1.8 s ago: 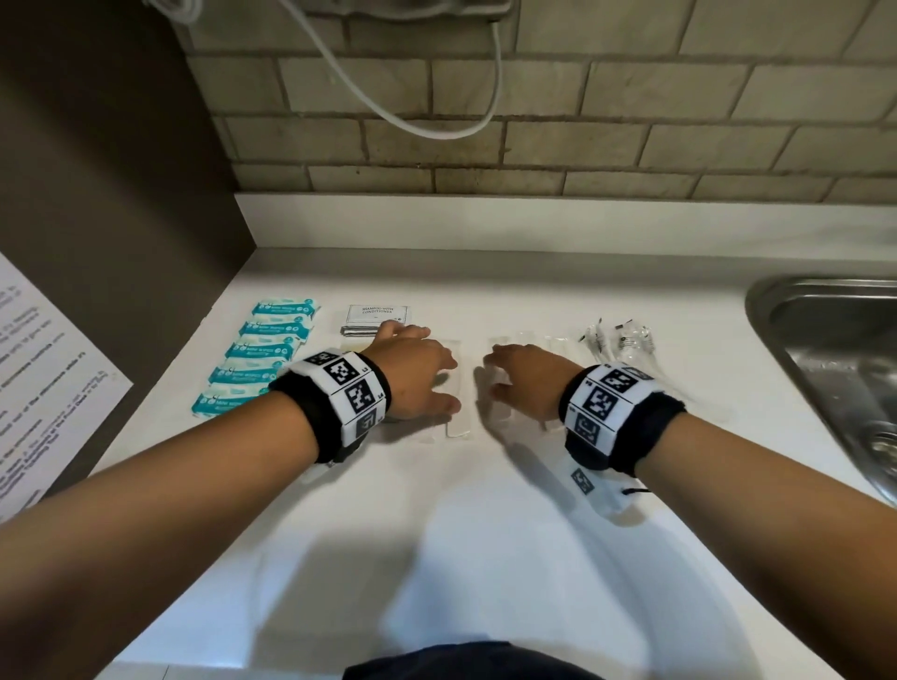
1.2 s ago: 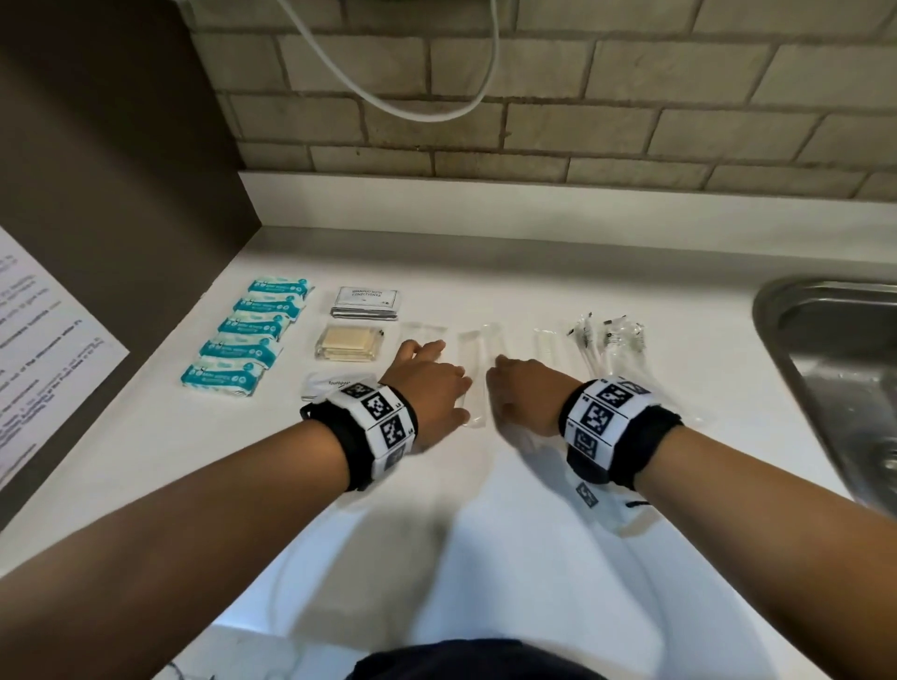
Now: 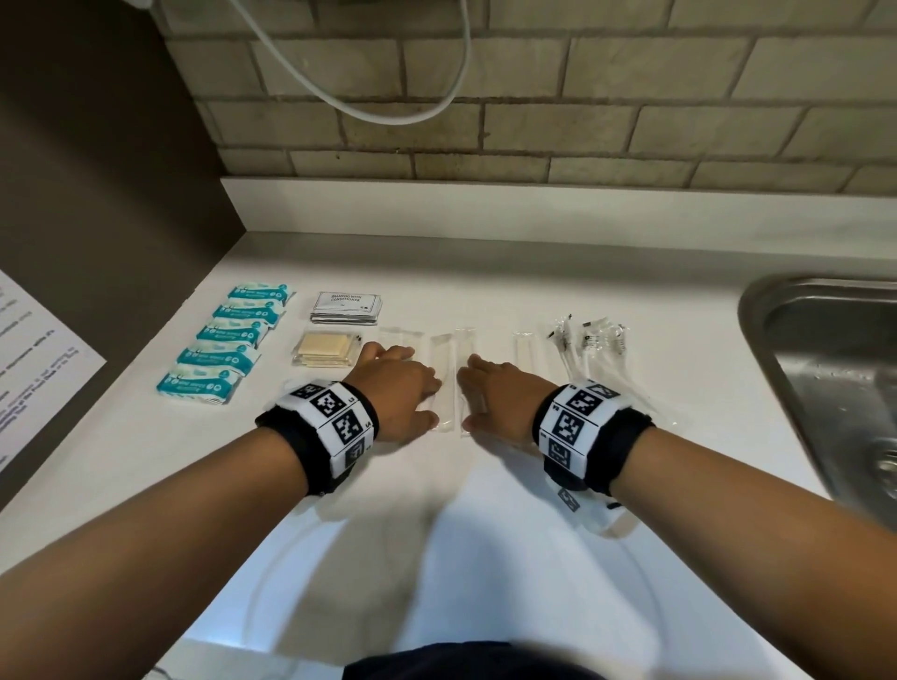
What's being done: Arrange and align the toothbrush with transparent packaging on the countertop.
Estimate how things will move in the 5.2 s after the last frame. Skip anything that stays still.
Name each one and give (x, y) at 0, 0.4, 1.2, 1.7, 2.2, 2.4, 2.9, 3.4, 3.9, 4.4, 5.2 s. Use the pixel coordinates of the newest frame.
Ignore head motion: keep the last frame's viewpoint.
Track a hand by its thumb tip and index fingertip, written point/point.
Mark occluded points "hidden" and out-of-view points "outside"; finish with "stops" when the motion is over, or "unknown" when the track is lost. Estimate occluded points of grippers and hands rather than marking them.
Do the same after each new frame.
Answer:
white comb in clear wrapper: (467, 379) (469, 382) (474, 379) (471, 379) (466, 383) (466, 378) (477, 360) stops
white comb in clear wrapper: (527, 356) (519, 363) (501, 380) (499, 379) (497, 364) (500, 364) (503, 355) stops
toothbrush in clear wrapper: hidden hidden hidden hidden hidden hidden hidden hidden (578, 392) (559, 383) (552, 387)
left hand: (441, 415)/(433, 396) (421, 397)/(409, 396) (490, 417)/(488, 379) (488, 419)/(486, 377) (460, 410)/(451, 385) (453, 419)/(449, 383) (451, 424)/(442, 398) (566, 363)/(541, 366) (589, 382)/(575, 394) (559, 369)/(553, 363) (565, 362)/(553, 353)
right hand: (470, 416)/(472, 391) (517, 404)/(514, 396) (514, 420)/(510, 382) (504, 416)/(504, 370) (481, 414)/(482, 366) (471, 430)/(469, 389) (473, 433)/(470, 390) (607, 371)/(611, 352) (654, 391)/(652, 389) (664, 368)/(668, 359) (673, 379)/(688, 361)

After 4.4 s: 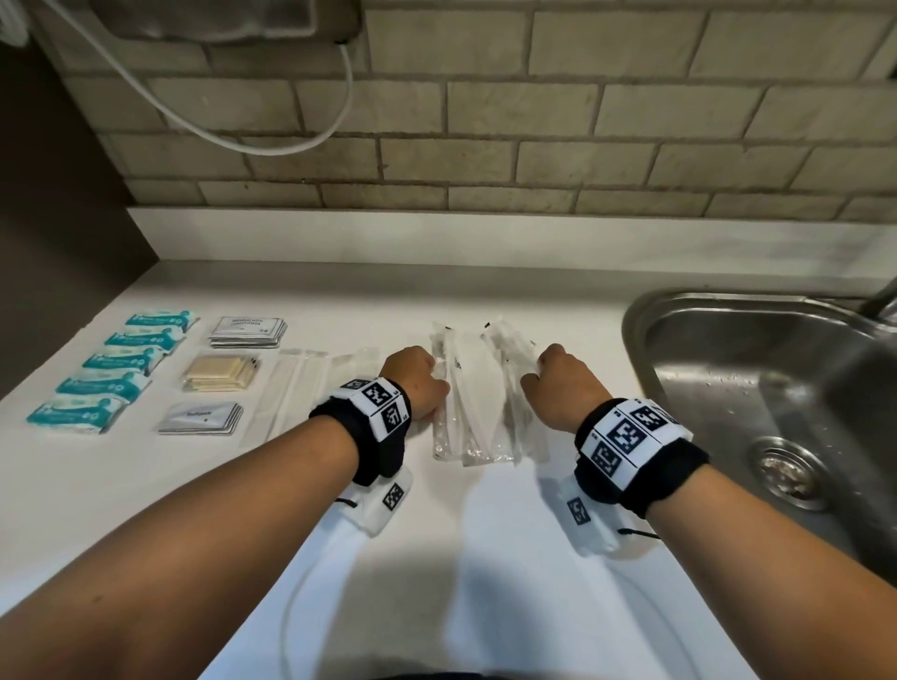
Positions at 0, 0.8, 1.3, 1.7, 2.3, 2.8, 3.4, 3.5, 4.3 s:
toothbrush in clear wrapper: (442, 395) (438, 397) (435, 389) hidden hidden hidden (444, 357) stops
toothbrush in clear wrapper: hidden (522, 395) (514, 392) (505, 377) (488, 348) (483, 363) (495, 405) stops
toothbrush in clear wrapper: hidden (506, 404) (505, 388) (516, 386) (518, 342) (533, 369) (513, 403) (512, 403) (519, 399)
toothbrush in clear wrapper: (530, 386) (546, 392) (553, 355) (553, 355) (553, 355) (553, 355) (553, 355) (553, 355) (554, 387)
left hand: (443, 382)/(440, 377) (449, 376)/(438, 368) (474, 398)/(454, 385) (504, 352)/(470, 387) (491, 344)/(486, 337) (485, 373)/(475, 366) (506, 401)/(492, 387) (504, 402)/(497, 380) (539, 416)/(527, 379)
right hand: (535, 376)/(543, 369) (546, 387)/(564, 370) (509, 426)/(526, 397) (513, 404)/(530, 384) (505, 346)/(507, 348) (539, 355)/(529, 363) (520, 397)/(531, 392) (512, 395)/(518, 375) (550, 375)/(549, 366)

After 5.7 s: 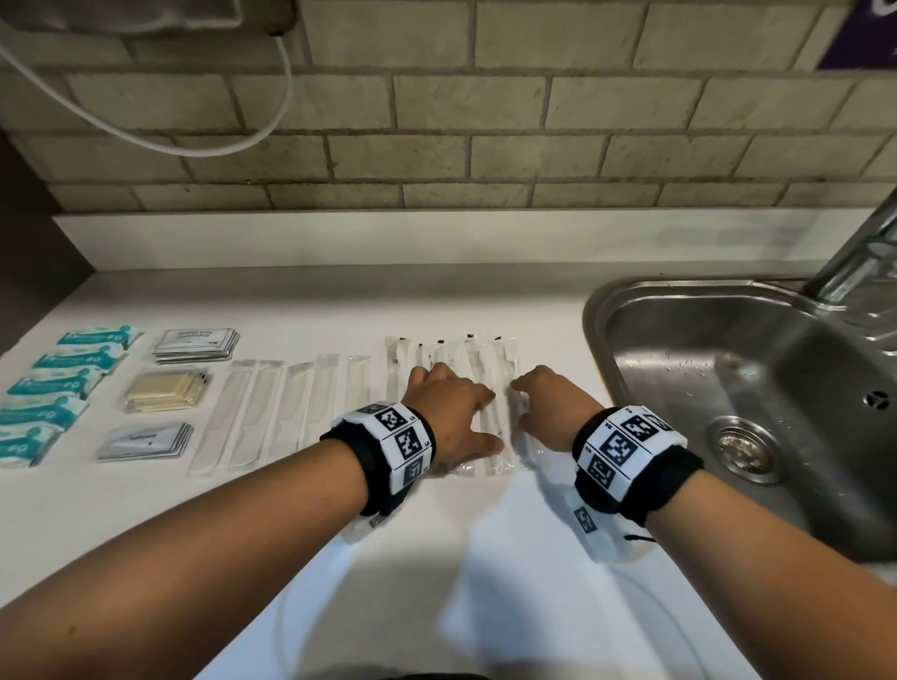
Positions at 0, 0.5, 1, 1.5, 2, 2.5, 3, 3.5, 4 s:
toothbrush in clear wrapper: (395, 376) (395, 376) (395, 376) (392, 377) (390, 371) (386, 369) (378, 404) stops
toothbrush in clear wrapper: (422, 365) (422, 365) (422, 365) (425, 412) (425, 406) (424, 406) (413, 405) stops
toothbrush in clear wrapper: (448, 386) (448, 387) (450, 405) (449, 407) (450, 402) (450, 401) (441, 373) stops
toothbrush in clear wrapper: (484, 402) (483, 404) (479, 403) (474, 373) stops
toothbrush in clear wrapper: (514, 397) (514, 399) (505, 365) (500, 373) stops
left hand: (507, 442)/(492, 398) (509, 444)/(493, 401) (487, 422)/(472, 375) (438, 440)/(430, 400) (437, 431)/(427, 399) (435, 429)/(427, 392) (401, 433)/(381, 417) (398, 427)/(393, 392) (397, 429)/(392, 397)
right hand: (526, 424)/(515, 399) (527, 428)/(514, 391) (482, 402)/(475, 368) (458, 441)/(443, 397) (460, 446)/(444, 399) (449, 434)/(441, 400) (419, 446)/(417, 409) (412, 444)/(419, 425) (415, 445)/(419, 423)

